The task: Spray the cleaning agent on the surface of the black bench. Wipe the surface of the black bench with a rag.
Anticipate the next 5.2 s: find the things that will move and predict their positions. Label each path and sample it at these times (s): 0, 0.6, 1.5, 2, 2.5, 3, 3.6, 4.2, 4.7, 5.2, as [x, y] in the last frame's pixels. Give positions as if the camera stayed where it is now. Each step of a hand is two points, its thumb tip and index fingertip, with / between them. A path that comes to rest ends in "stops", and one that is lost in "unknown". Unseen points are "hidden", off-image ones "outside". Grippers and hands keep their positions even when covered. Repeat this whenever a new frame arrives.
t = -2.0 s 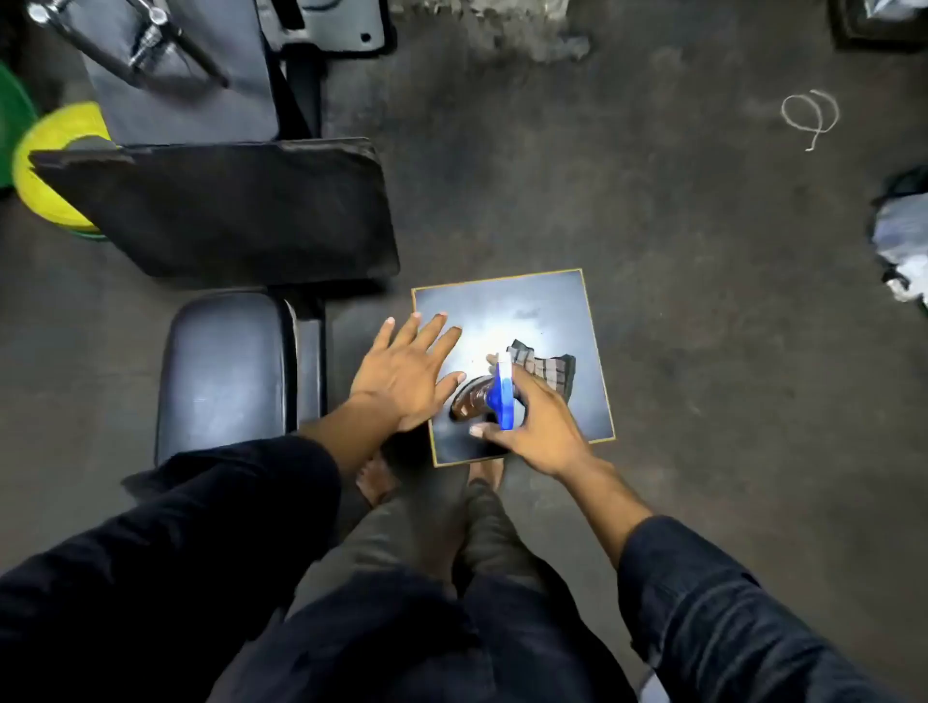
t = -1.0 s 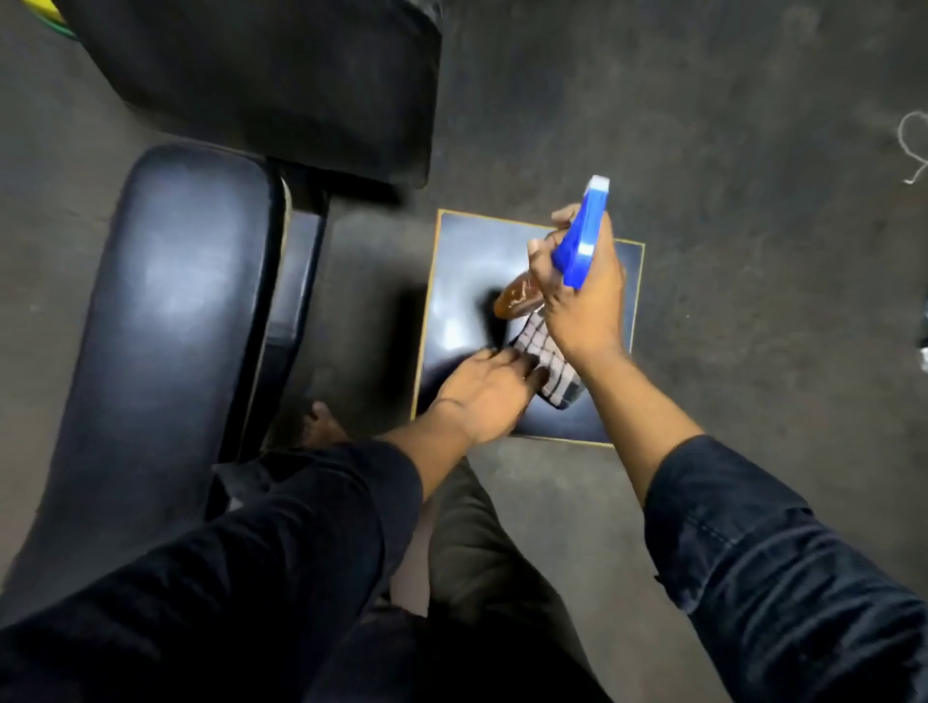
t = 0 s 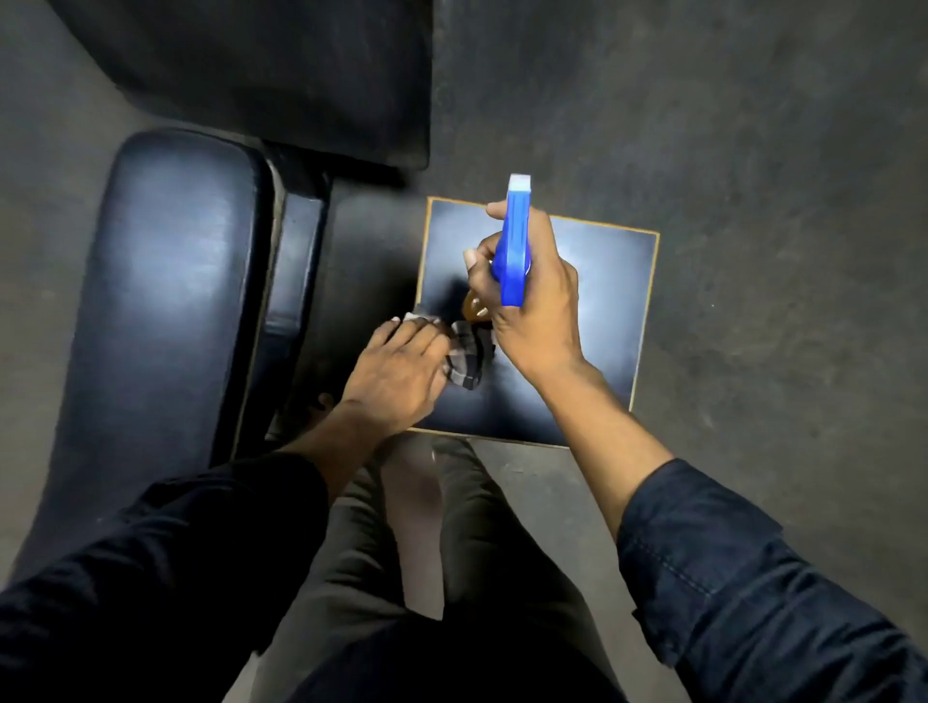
spray bottle with blue trigger head: [505, 267] [164, 362] [201, 363] [202, 422] [187, 482] [110, 522] outside outside stops
checkered rag: [454, 348] [116, 368] [127, 420] [121, 451] [122, 493] [150, 536] [154, 550] [182, 509] [165, 434] [157, 290]
left hand: [440, 365]/[441, 340] [103, 402]/[88, 379] [140, 375]/[104, 350] [115, 406]/[74, 402] [98, 483]/[69, 489] [103, 529]/[96, 538] [106, 558]/[94, 573] [131, 512]/[123, 520] [115, 429]/[102, 439] [101, 279]/[78, 259]
right hand: [477, 250]/[498, 221] [122, 364]/[135, 341] [166, 344]/[186, 347] [158, 439]/[191, 415] [157, 501]/[169, 478] [59, 543]/[75, 511] outside [29, 581]/outside [163, 433]/[151, 407] [141, 272]/[116, 242]

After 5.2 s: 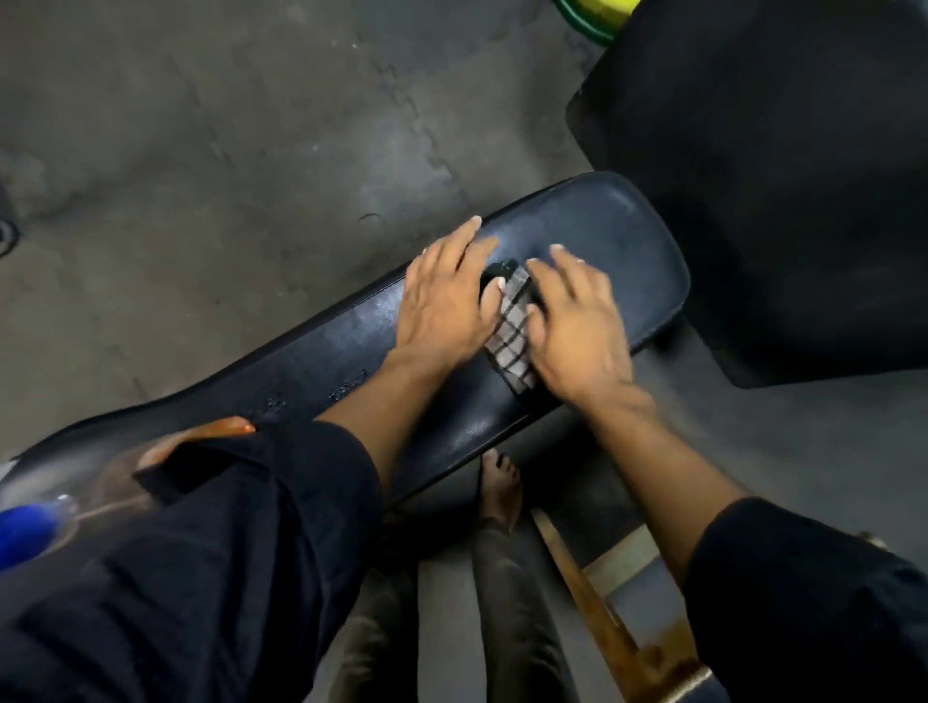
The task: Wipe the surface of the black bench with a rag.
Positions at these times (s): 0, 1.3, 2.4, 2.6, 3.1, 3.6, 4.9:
checkered rag: [512, 326] [528, 245] [364, 352] [404, 410] [356, 436] [298, 464] [330, 413]
left hand: [494, 283]/[488, 242] [466, 242]/[468, 219] [372, 434]/[340, 390] [356, 469]/[317, 421] [353, 472]/[315, 430] [294, 550]/[244, 509] [193, 505]/[131, 468]
right hand: [535, 314]/[541, 265] [524, 265]/[525, 208] [378, 377]/[363, 325] [421, 437]/[401, 383] [366, 458]/[355, 402] [310, 489]/[291, 437] [335, 444]/[343, 390]

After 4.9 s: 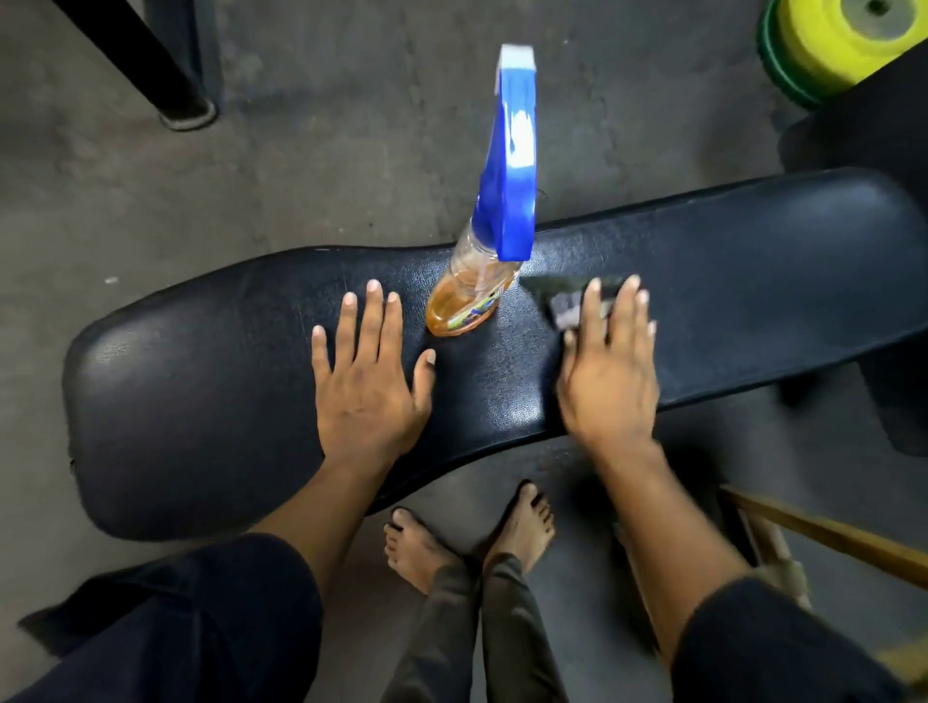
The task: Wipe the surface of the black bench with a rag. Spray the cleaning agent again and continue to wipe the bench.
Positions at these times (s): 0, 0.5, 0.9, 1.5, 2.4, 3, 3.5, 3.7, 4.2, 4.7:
spray bottle with blue trigger head: [490, 239] [490, 239] [490, 239] [490, 239] [321, 527] [220, 589] [262, 547] [313, 529] [495, 419] [645, 301]
checkered rag: [580, 304] [548, 319] [540, 351] [548, 324] [561, 348] [561, 348] [561, 348] [561, 348] [561, 348] [560, 371]
left hand: [422, 350]/[380, 293] [421, 351]/[381, 294] [420, 352]/[379, 296] [420, 351]/[379, 295] [261, 407]/[226, 348] [174, 446]/[63, 380] [179, 444]/[86, 377] [234, 420]/[152, 350] [436, 355]/[432, 298] [590, 299]/[577, 287]
right hand: [575, 336]/[601, 285] [554, 351]/[571, 293] [536, 385]/[554, 328] [525, 355]/[563, 298] [201, 478]/[252, 484] [101, 549]/[119, 576] [112, 510]/[142, 527] [176, 487]/[194, 501] [434, 364]/[438, 364] [711, 233]/[718, 190]

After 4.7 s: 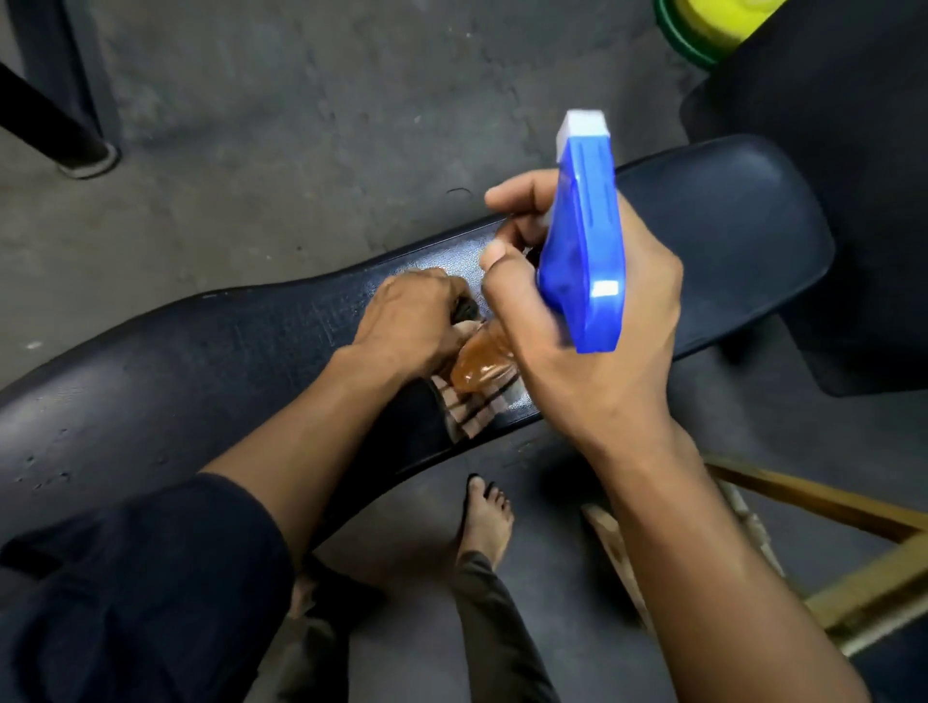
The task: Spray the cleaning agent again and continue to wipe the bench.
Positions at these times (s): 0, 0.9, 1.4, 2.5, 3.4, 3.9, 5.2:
spray bottle with blue trigger head: [544, 297] [570, 273] [603, 278] stops
checkered rag: [470, 380] [396, 362] [406, 362] [212, 371] [303, 429] [187, 478] [83, 408]
left hand: [475, 309]/[464, 298] [350, 322]/[348, 319] [354, 345]/[348, 321] [80, 425]/[70, 372] [54, 451]/[31, 406] outside [35, 537]/outside
right hand: [511, 252]/[510, 210] [490, 256]/[561, 196] [456, 447]/[524, 426] [108, 414]/[108, 356] [220, 483]/[208, 425] [100, 566]/[62, 513] outside

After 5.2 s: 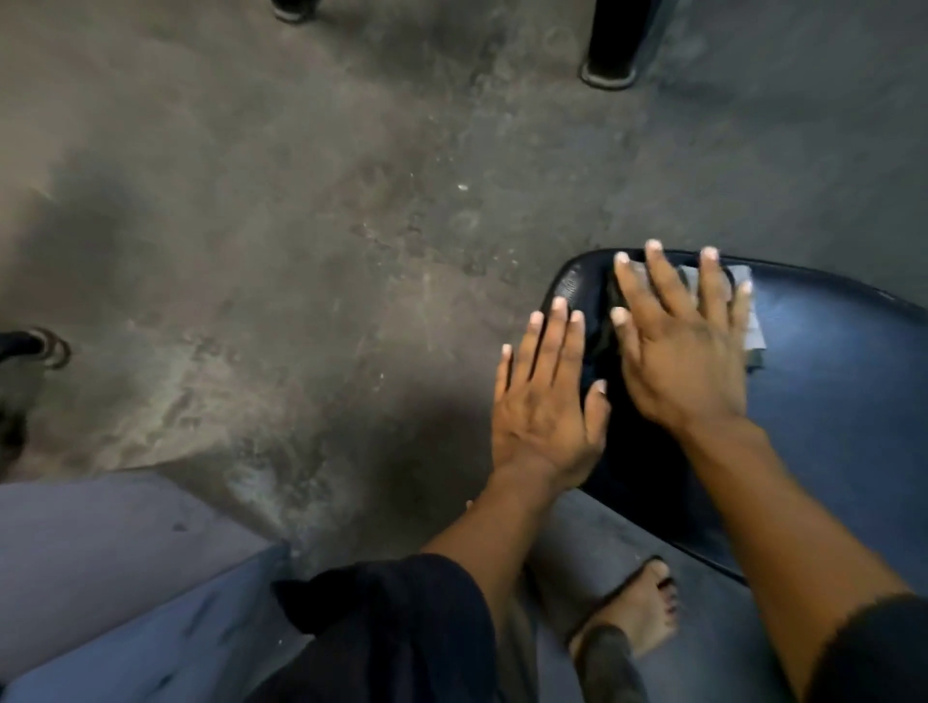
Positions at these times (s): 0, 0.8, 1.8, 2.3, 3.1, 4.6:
checkered rag: [693, 312] [747, 497] outside outside outside outside
left hand: [594, 386]/[568, 317] [590, 380]/[571, 314] [901, 409]/[923, 351] [905, 413]/[918, 355] [894, 411]/[906, 358] outside
right hand: [621, 315]/[627, 262] [673, 514]/[677, 443] [891, 494]/[915, 427] outside [927, 497]/outside outside

